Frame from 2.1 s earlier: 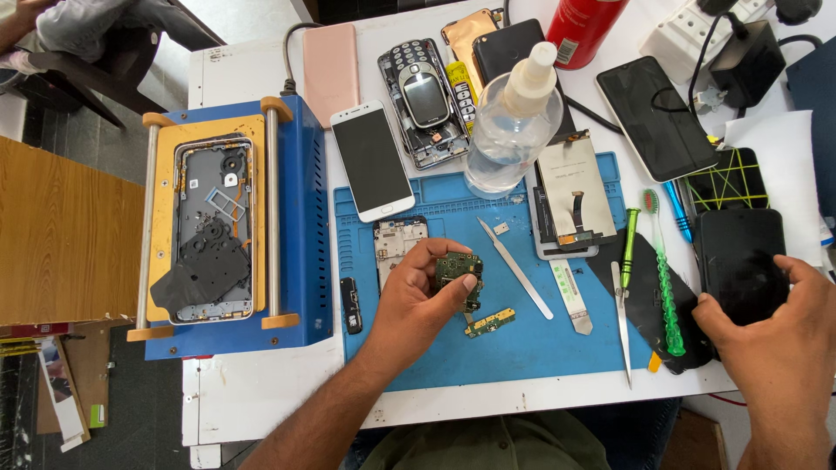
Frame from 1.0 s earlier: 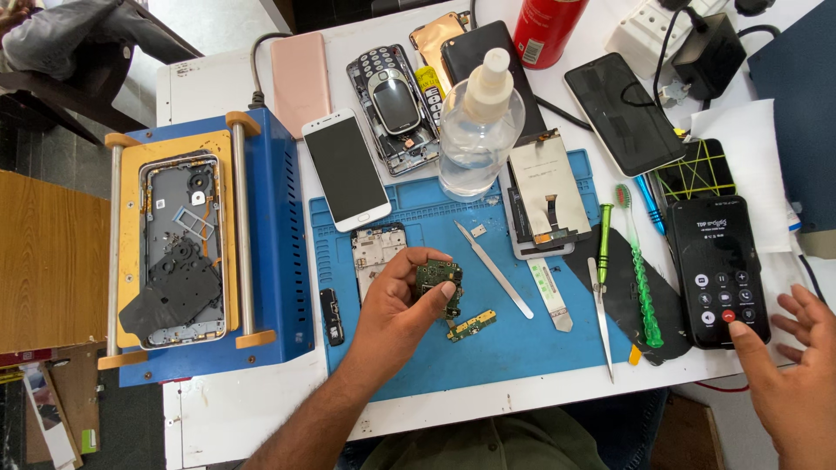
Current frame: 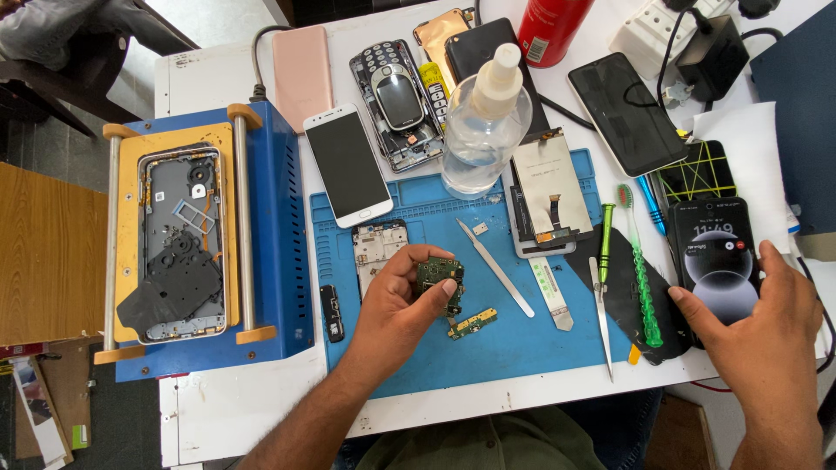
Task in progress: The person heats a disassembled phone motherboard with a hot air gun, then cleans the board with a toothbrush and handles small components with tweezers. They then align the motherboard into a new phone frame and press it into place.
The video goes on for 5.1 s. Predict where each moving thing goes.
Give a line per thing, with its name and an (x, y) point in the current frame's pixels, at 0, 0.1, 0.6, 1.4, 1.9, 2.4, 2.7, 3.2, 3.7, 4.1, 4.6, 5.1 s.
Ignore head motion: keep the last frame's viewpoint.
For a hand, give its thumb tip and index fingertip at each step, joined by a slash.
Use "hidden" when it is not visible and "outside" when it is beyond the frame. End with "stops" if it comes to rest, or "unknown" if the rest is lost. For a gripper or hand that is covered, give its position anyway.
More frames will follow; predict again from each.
green phone motherboard: (440, 279) (442, 281) (441, 280) (451, 272) (454, 271) (429, 242) (416, 239) (404, 227) (375, 209) (362, 208) (402, 221) (415, 232)
left hand: (451, 286)/(451, 267) (452, 287)/(452, 269) (452, 286)/(452, 267) (447, 268)/(458, 247) (446, 268)/(458, 249) (413, 231)/(433, 212) (396, 229)/(414, 207) (391, 222)/(399, 191) (363, 220)/(356, 173) (345, 215)/(338, 169) (396, 234)/(392, 186) (422, 255)/(399, 186)
right hand: (675, 300)/(774, 254) (675, 301)/(773, 253) (689, 295)/(768, 241) (483, 276)/(479, 257) (485, 280)/(482, 269) (525, 369)/(518, 347) (530, 417)/(518, 397) (533, 448)/(520, 432) (495, 432)/(485, 423) (393, 274)/(385, 263) (472, 223)/(471, 205) (467, 224)/(465, 209)

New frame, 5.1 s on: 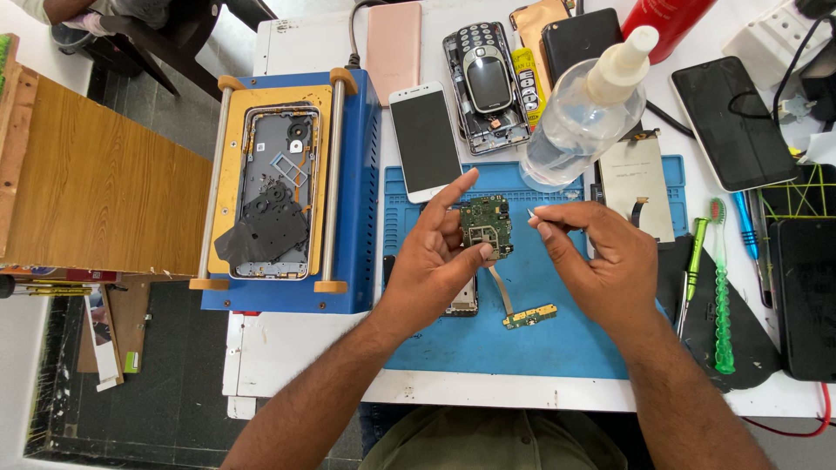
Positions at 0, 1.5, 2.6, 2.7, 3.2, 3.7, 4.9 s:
green phone motherboard: (486, 227) (506, 253) (500, 243) (501, 246) (484, 238) (495, 243) (492, 253)
left hand: (490, 251)/(477, 179) (509, 288)/(516, 212) (499, 256)/(498, 230) (499, 259)/(492, 231) (494, 258)/(487, 211) (496, 263)/(493, 235) (500, 263)/(493, 244)
right hand: (541, 227)/(543, 211) (533, 245)/(528, 215) (560, 227)/(558, 207) (560, 231)/(557, 214) (536, 256)/(533, 239) (520, 270)/(525, 256) (524, 268)/(528, 253)

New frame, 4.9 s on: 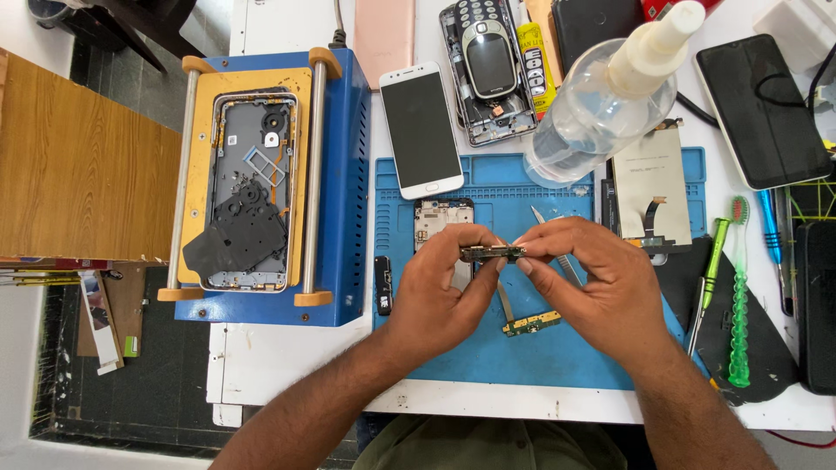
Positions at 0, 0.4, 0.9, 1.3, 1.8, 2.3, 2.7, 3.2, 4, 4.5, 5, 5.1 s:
green phone motherboard: (491, 252) (490, 255) (497, 235) (503, 244) (502, 241) (501, 236) (506, 241) (503, 238) (515, 241) (515, 246) (518, 239) (534, 224)
left hand: (499, 264)/(492, 243) (499, 268)/(492, 248) (501, 257)/(503, 220) (508, 264)/(506, 235) (505, 263)/(506, 234) (505, 260)/(505, 225) (507, 265)/(509, 234) (502, 255)/(495, 191) (502, 260)/(509, 243) (493, 251)/(499, 241) (478, 232)/(484, 219) (469, 228)/(470, 205)
right hand: (525, 268)/(529, 253) (530, 276)/(531, 264) (529, 257)/(527, 240) (527, 261)/(529, 243) (531, 261)/(530, 242) (531, 260)/(529, 229) (529, 261)/(529, 239) (561, 236)/(552, 204) (540, 257)/(540, 229) (534, 264)/(535, 236) (541, 250)/(544, 214) (554, 235)/(560, 199)

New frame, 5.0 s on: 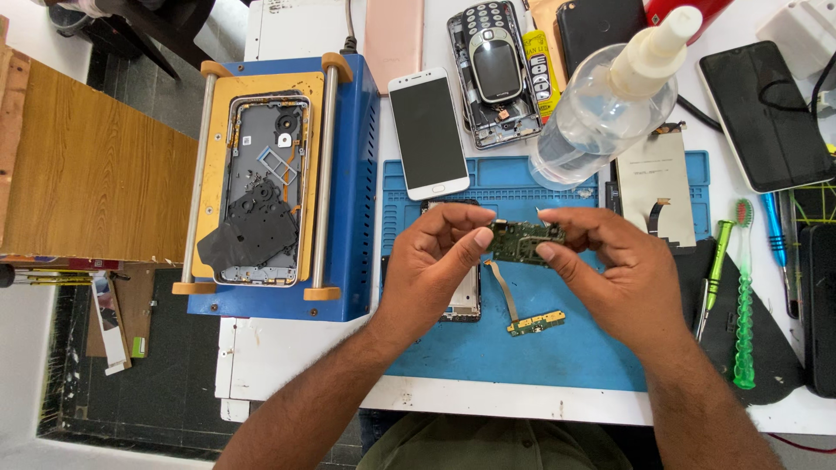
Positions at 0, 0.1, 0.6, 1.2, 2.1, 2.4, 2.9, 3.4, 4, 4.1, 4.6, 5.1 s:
green phone motherboard: (522, 242) (539, 227) (529, 229) (521, 233) (535, 222) (519, 232) (526, 230) (519, 233) stops
phone frame with silver inner plate: (455, 268) (455, 268) (454, 249) (455, 253) (504, 269) (505, 267) (514, 272) stops
left hand: (483, 234)/(488, 221) (474, 230)/(475, 208) (469, 267)/(420, 204) (454, 262)/(405, 197) (500, 252)/(495, 211) (498, 250)/(493, 206) (495, 245)/(495, 199) (498, 254)/(491, 191) (493, 246)/(488, 187) (491, 245)/(489, 188) (494, 248)/(491, 191) (500, 258)/(491, 191)
right hand: (545, 252)/(548, 218) (558, 238)/(564, 203) (543, 239)/(546, 205) (534, 246)/(537, 212) (561, 241)/(577, 219) (545, 249)/(562, 226) (551, 248)/(564, 223) (543, 251)/(556, 226) (544, 248)/(550, 219) stops

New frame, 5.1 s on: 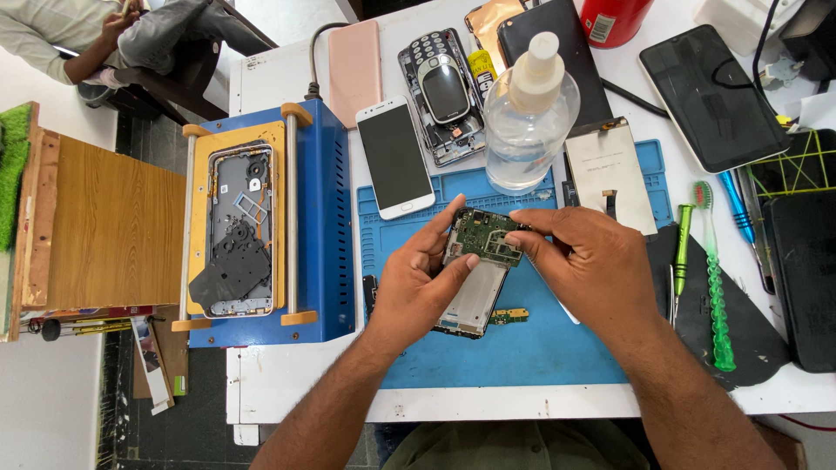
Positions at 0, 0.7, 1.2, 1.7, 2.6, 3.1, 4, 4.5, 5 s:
green phone motherboard: (487, 236) (489, 238) (492, 238) (493, 238) (501, 244) (496, 242) (474, 254) (491, 257) (499, 255)
phone frame with silver inner plate: (473, 274) (475, 278) (477, 278) (479, 277) (483, 277) (483, 283) (469, 289) (490, 288) (498, 282)
left hand: (475, 261)/(459, 198) (474, 259)/(463, 201) (474, 260)/(465, 203) (479, 262)/(465, 201) (487, 272)/(473, 205) (485, 269)/(470, 205) (459, 271)/(454, 224) (467, 259)/(482, 241) (471, 257)/(486, 245)
right hand: (513, 242)/(515, 216) (508, 245)/(515, 217) (509, 243)/(518, 215) (511, 241)/(523, 215) (520, 237)/(523, 219) (513, 236)/(522, 216) (501, 255)/(501, 224) (514, 254)/(507, 232) (520, 253)/(516, 229)

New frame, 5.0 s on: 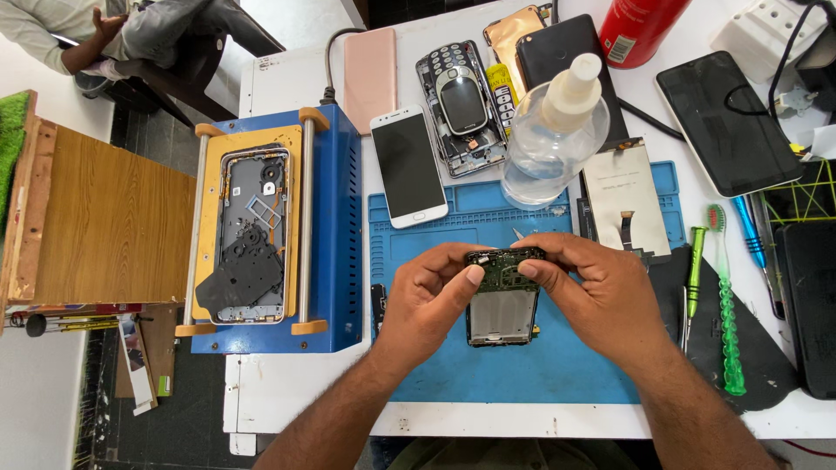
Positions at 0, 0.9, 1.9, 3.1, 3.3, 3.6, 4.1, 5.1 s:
green phone motherboard: (504, 270) (502, 274) (504, 279) (515, 286) stops
phone frame with silver inner plate: (503, 298) (503, 306) (505, 310) (513, 316) (514, 314) (516, 316) (512, 313) (516, 320)
left hand: (477, 272)/(492, 260) (474, 268)/(473, 259) (474, 275)/(472, 260) (487, 279)/(492, 266) (489, 278)/(495, 266) (488, 276)/(496, 267) (480, 274)/(492, 265) (484, 276)/(497, 271)
right hand: (526, 269)/(522, 245) (517, 275)/(513, 253) (514, 278)/(509, 257) (502, 284)/(503, 263) (510, 284)/(505, 265) (506, 281)/(507, 267) (509, 281)/(502, 260) (510, 282)/(509, 264)

